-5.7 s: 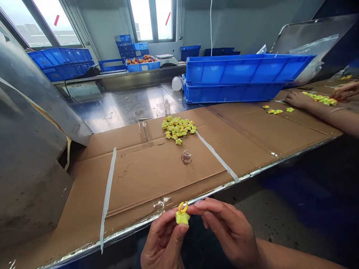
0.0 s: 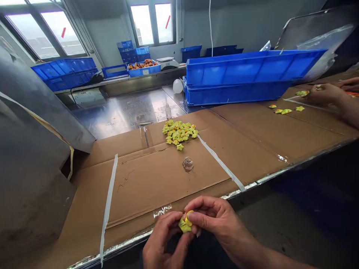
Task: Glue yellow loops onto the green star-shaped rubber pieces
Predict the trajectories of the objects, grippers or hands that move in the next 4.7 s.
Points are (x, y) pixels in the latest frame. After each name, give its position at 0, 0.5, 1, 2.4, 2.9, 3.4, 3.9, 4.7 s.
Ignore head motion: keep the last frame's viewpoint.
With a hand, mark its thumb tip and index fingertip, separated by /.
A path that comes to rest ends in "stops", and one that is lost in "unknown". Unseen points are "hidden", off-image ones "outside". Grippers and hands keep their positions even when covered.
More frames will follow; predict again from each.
green rubber star: (185, 225) (190, 225) (190, 223) (184, 215) stops
yellow loop: (189, 217) (196, 220) (197, 218) (189, 158) (187, 160) (188, 161) (187, 161) (189, 158)
left hand: (190, 229)/(182, 214) (197, 231)/(186, 214) (195, 230)/(187, 214) (188, 219)/(181, 208) stops
right hand: (187, 214)/(185, 213) (194, 211)/(193, 212) (196, 209)/(196, 211) (187, 155)/(186, 158) (186, 157)/(186, 160) (188, 157)/(186, 160) (187, 157)/(186, 161) (188, 155)/(189, 157)

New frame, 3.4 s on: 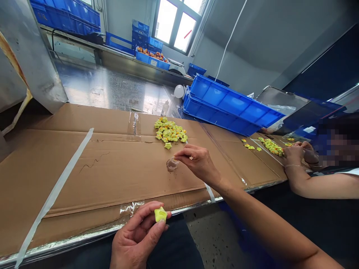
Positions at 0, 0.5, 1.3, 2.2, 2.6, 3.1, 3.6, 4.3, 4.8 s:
green rubber star: (160, 215) (160, 215) (160, 214) (168, 212) (168, 216) (168, 218) (170, 224) (165, 223) (172, 235)
yellow loop: (176, 159) (176, 159) (178, 158) (179, 201) (172, 206) (170, 208) (172, 215) (166, 212) (174, 224)
left hand: (164, 219)/(159, 205) (164, 219)/(158, 206) (165, 217)/(161, 204) (173, 216)/(163, 205) (173, 221)/(161, 211) (173, 223)/(162, 213) (176, 227)/(164, 219) (170, 225)/(164, 211) (177, 237)/(171, 220)
right hand: (177, 155)/(175, 158) (176, 156)/(174, 159) (178, 154)/(178, 156) (180, 195)/(181, 195) (173, 204)/(174, 203) (171, 207)/(170, 205) (171, 216)/(171, 215) (178, 196)/(172, 187) (188, 218)/(180, 208)

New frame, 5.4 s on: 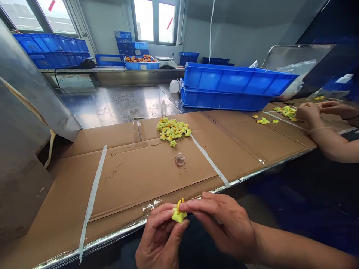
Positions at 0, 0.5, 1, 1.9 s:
green rubber star: (179, 215) (176, 217) (169, 212) (182, 226)
yellow loop: (180, 205) (177, 206) (170, 202) (182, 214)
left hand: (184, 219)/(173, 213) (185, 219)/(173, 215) (175, 213)/(165, 206) (184, 227)/(180, 212)
right hand: (197, 213)/(187, 207) (194, 218)/(180, 210) (196, 220)/(179, 208) (198, 207)/(186, 205)

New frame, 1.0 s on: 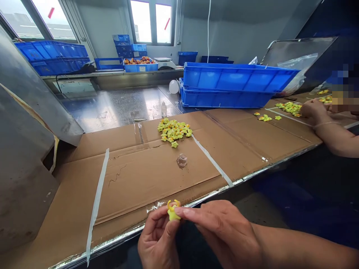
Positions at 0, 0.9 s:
green rubber star: (173, 214) (187, 228)
yellow loop: (173, 204) (186, 216)
left hand: (179, 214)/(168, 208) (189, 228)/(184, 213)
right hand: (200, 222)/(183, 211) (202, 208)/(190, 206)

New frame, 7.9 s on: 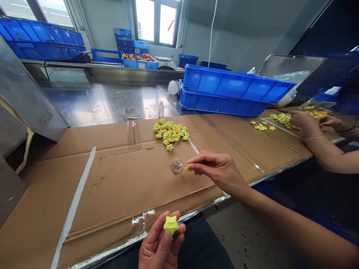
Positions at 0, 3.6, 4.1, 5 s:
yellow loop: (188, 168) (181, 161) (181, 160) (187, 173)
left hand: (177, 230)/(167, 213) (174, 228)/(163, 213) (178, 227)/(168, 215) (182, 222)/(170, 210)
right hand: (189, 165)/(188, 165) (179, 156)/(180, 158) (180, 156)/(180, 158) (186, 168)/(187, 170)

